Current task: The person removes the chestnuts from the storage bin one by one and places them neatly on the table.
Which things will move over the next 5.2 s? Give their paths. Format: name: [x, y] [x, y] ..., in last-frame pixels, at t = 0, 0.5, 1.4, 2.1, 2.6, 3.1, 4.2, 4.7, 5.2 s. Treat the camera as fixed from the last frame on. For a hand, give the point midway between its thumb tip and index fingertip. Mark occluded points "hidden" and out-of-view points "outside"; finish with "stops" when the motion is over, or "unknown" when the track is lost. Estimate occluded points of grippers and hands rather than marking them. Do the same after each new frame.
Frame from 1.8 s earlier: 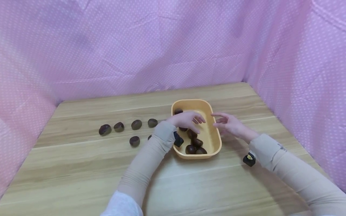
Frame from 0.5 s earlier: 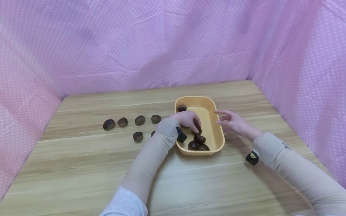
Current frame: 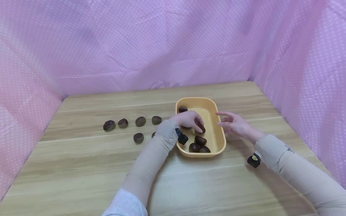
dark brown chestnut: [201, 130] [205, 121] [204, 116] [176, 128] [143, 131] [124, 135] stops
left hand: [202, 130] [207, 121] [205, 117] [177, 129] [143, 132] [123, 136] [123, 137] [121, 137] [118, 125]

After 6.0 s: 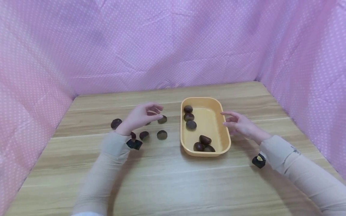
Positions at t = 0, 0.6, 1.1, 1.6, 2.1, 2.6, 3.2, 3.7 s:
dark brown chestnut: [205, 140] [205, 140] [205, 140] [205, 140] [205, 140] [207, 140] [206, 139] [209, 131]
left hand: [161, 113] [200, 100] [217, 106] [215, 125] [211, 136] [209, 142] [207, 140] [212, 132]

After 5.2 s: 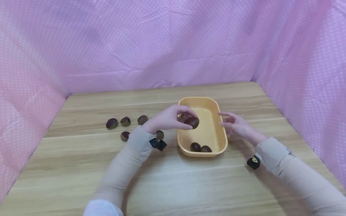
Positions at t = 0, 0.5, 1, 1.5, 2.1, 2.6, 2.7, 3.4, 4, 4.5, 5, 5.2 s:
dark brown chestnut: [192, 122] [168, 131] [137, 135] [113, 139] [109, 139] stops
left hand: [193, 123] [170, 131] [137, 136] [114, 140] [109, 141] [110, 141] [110, 141] [105, 136] [114, 131] [132, 126] [160, 115] [175, 110]

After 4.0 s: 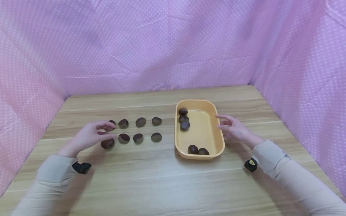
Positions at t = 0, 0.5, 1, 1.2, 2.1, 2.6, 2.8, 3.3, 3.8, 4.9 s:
dark brown chestnut: [203, 152] [203, 152] [203, 152] [203, 152] [203, 152] [203, 152] [203, 152] [203, 152] [204, 151] [206, 143]
left hand: [112, 133] [130, 128] [158, 117] [173, 112] [214, 125] [209, 146] [208, 148] [206, 153] [204, 155] [208, 145]

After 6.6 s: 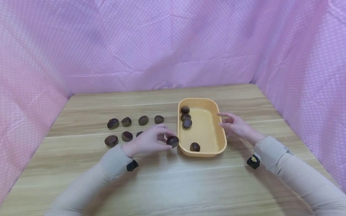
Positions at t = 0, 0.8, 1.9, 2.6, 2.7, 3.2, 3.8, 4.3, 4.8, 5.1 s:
dark brown chestnut: [172, 142] [159, 152] [159, 155] stops
left hand: [173, 144] [158, 153] [155, 155] [158, 141] [162, 139] [184, 127] [205, 126] [201, 142] [196, 150] [194, 150]

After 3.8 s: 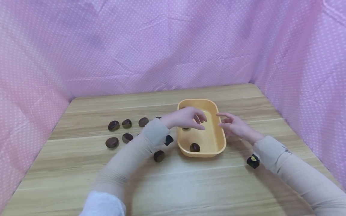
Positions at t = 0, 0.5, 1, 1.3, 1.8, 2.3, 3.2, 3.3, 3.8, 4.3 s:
dark brown chestnut: [195, 148] [195, 148] [196, 148] [195, 148] [195, 144] [195, 136] [178, 130] [176, 130] [155, 139] [140, 151]
left hand: [204, 127] [200, 142] [196, 150] [194, 150] [192, 145] [192, 138] [176, 132] [174, 133] [152, 143] [136, 155]

